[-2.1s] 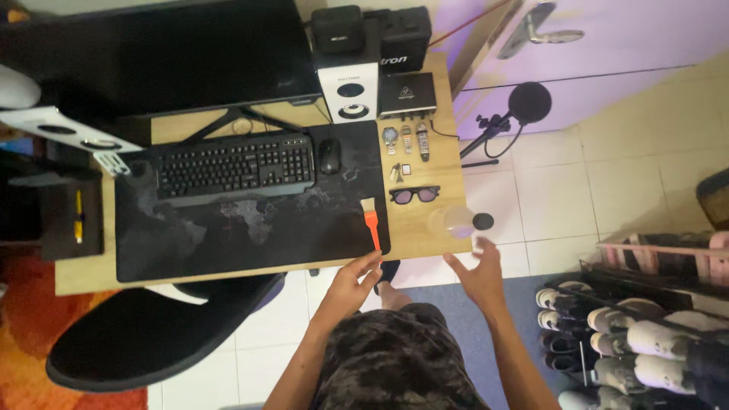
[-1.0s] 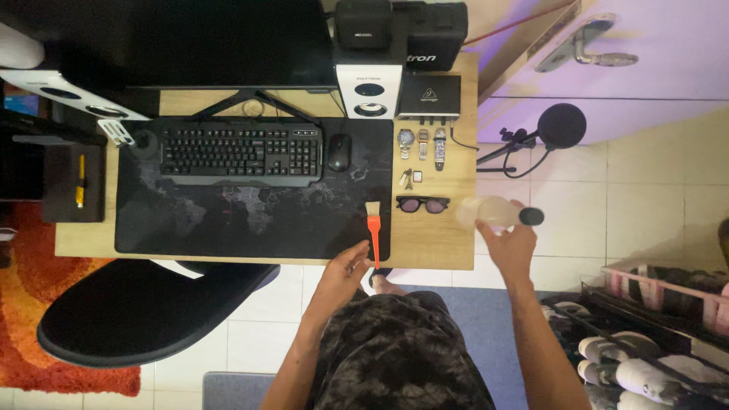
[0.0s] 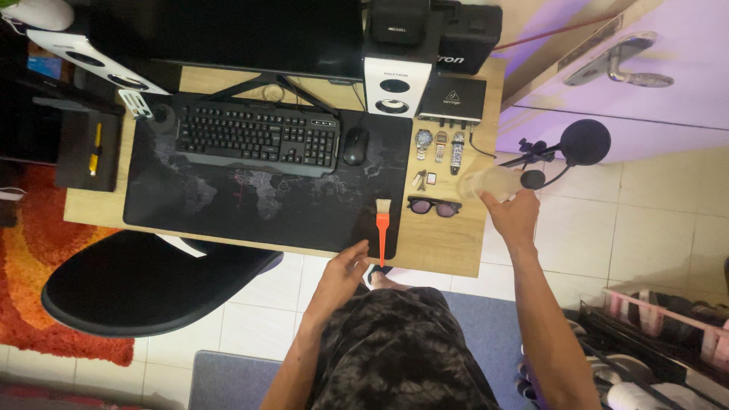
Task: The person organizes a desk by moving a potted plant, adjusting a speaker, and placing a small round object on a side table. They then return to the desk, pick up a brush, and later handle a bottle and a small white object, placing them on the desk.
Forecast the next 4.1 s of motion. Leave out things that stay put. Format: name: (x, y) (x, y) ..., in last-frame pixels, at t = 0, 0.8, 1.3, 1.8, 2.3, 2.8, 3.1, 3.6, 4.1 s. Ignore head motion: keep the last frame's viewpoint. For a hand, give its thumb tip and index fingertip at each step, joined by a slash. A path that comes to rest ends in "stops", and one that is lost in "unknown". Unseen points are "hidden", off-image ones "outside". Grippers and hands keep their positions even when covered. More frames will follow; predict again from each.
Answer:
small orange brush: (383, 223) (383, 223) (385, 225) (431, 235) stops
left hand: (365, 263)/(364, 242) (355, 272)/(352, 253) (340, 276)/(338, 257) (355, 274)/(351, 250) stops
right hand: (480, 193)/(495, 185) (391, 248)/(400, 251) (394, 236)/(401, 230) (441, 244)/(441, 232) stops

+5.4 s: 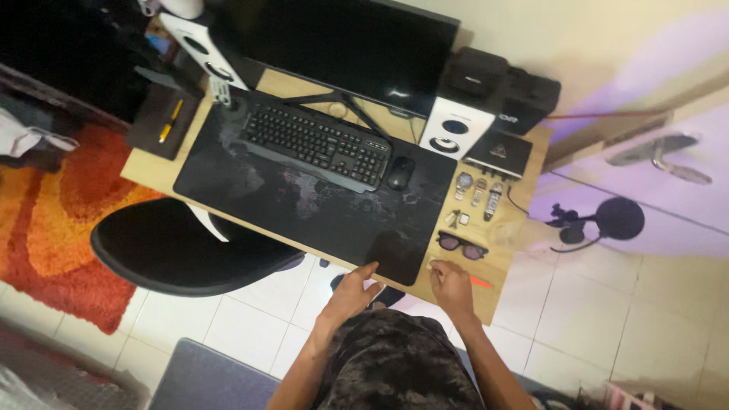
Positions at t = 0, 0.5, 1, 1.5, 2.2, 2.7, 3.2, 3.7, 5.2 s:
small orange brush: (474, 280) (474, 280) (474, 280) (474, 280) (474, 280) (474, 280) (474, 280) (452, 274) (436, 273)
left hand: (381, 283)/(375, 261) (339, 290)/(331, 270) (177, 295)/(176, 286) (131, 271)/(116, 265) (133, 265)/(115, 252) (127, 231)/(77, 230) (149, 234)/(117, 224) (151, 234)/(126, 225) (250, 166)/(238, 149)
right hand: (432, 270)/(432, 263) (393, 266)/(397, 261) (310, 283)/(319, 281) (257, 269)/(260, 278) (259, 271)/(268, 281) (331, 247)/(332, 258) (466, 259)/(464, 277) (470, 268)/(467, 276) (429, 269)/(444, 269)

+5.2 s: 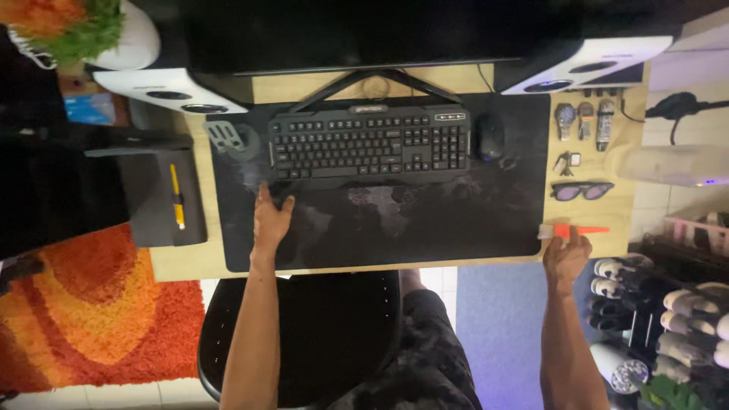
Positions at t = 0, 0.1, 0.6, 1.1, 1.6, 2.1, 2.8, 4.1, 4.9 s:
small orange brush: (565, 230) (566, 228) (579, 206) (586, 201) (590, 203) (584, 209) (589, 207) (585, 218) (585, 218)
left hand: (291, 198)/(261, 181) (289, 197)/(260, 180) (281, 199)/(254, 182) (407, 200)/(406, 186) (536, 221)/(548, 205) (555, 214)/(554, 205) (558, 217)/(559, 203) (400, 162)/(386, 142) (281, 172)/(266, 165)
right hand: (558, 230)/(573, 222) (555, 229)/(570, 219) (561, 210)/(582, 199) (560, 213)/(576, 204) (584, 214)/(600, 205) (603, 211)/(614, 198) (607, 210)/(618, 197) (482, 159)/(489, 142) (448, 162)/(469, 152)

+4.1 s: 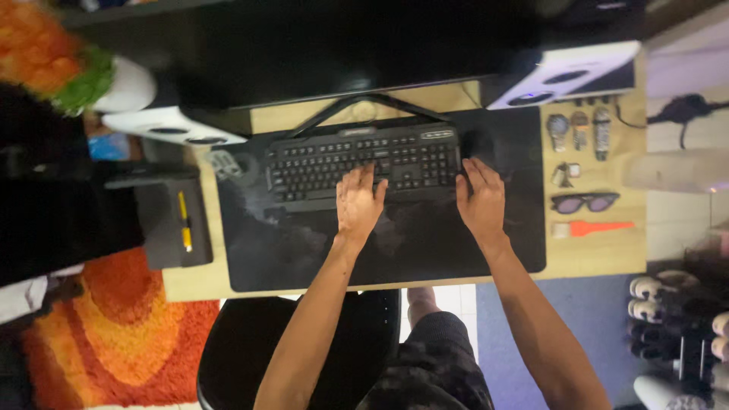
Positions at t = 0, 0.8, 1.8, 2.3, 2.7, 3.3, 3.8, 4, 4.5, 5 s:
black keyboard: (363, 167) (358, 175) (366, 179) (365, 183) stops
black computer mouse: (476, 148) (476, 148) (476, 148) (476, 148) (476, 148) (478, 158) (499, 175) stops
left hand: (385, 183)/(371, 165) (278, 196)/(266, 190) (267, 200)/(272, 197) (268, 208)/(273, 202) (269, 210)/(273, 204) (273, 212)/(270, 207) (278, 212)/(273, 208) stops
right hand: (461, 177)/(466, 161) (435, 182)/(454, 171) (454, 193)/(461, 185) (453, 196)/(460, 188) (454, 198)/(464, 192) (471, 177)/(502, 166) (491, 193)/(521, 185) stops

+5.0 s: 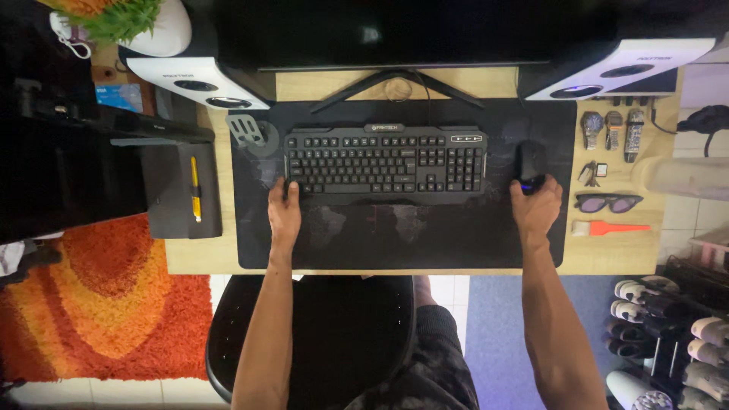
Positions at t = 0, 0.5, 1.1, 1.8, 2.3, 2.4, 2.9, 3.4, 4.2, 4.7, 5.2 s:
round metal bangle: (396, 89) (396, 89) (391, 93) (356, 242) (368, 266) (371, 268) (412, 308) (413, 375) (368, 407) outside outside
left hand: (293, 183)/(281, 177) (289, 186)/(278, 178) (282, 184)/(275, 178) (355, 235)/(360, 218) (383, 272)/(380, 248) (387, 277)/(384, 252) (422, 320)/(413, 259) (425, 387)/(393, 309) outside/(368, 373) outside/(440, 384) outside/(506, 392)
right hand: (515, 184)/(546, 177) (433, 139)/(433, 128) (400, 110)/(394, 103) (362, 253)/(360, 252) (377, 283)/(374, 270) (381, 287)/(378, 272) (407, 335)/(412, 290) (416, 403)/(405, 359) outside/(369, 378) outside/(436, 399) outside/(506, 408)

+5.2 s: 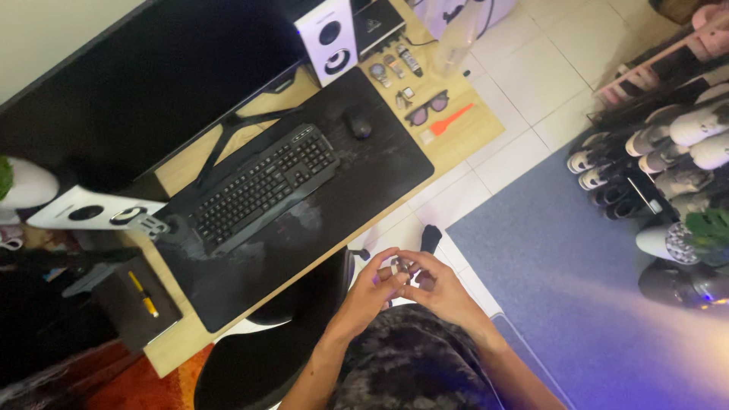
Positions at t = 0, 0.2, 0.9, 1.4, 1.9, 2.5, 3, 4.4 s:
round metal bangle: (401, 268) (428, 247) (477, 159) (454, 132) (454, 134) (455, 129) (467, 89) (461, 88)
left hand: (400, 276)/(399, 252) (430, 253)/(427, 230) (463, 193)/(450, 180) (447, 202)/(427, 195) (445, 201)/(426, 192) (447, 199)/(426, 193) (450, 200)/(428, 193) (451, 195)/(423, 193)
right hand: (399, 291)/(397, 258) (425, 267)/(423, 234) (478, 172)/(473, 151) (460, 141)/(447, 123) (462, 141)/(447, 127) (462, 138)/(450, 122) (464, 98)/(470, 83) (454, 99)/(468, 82)

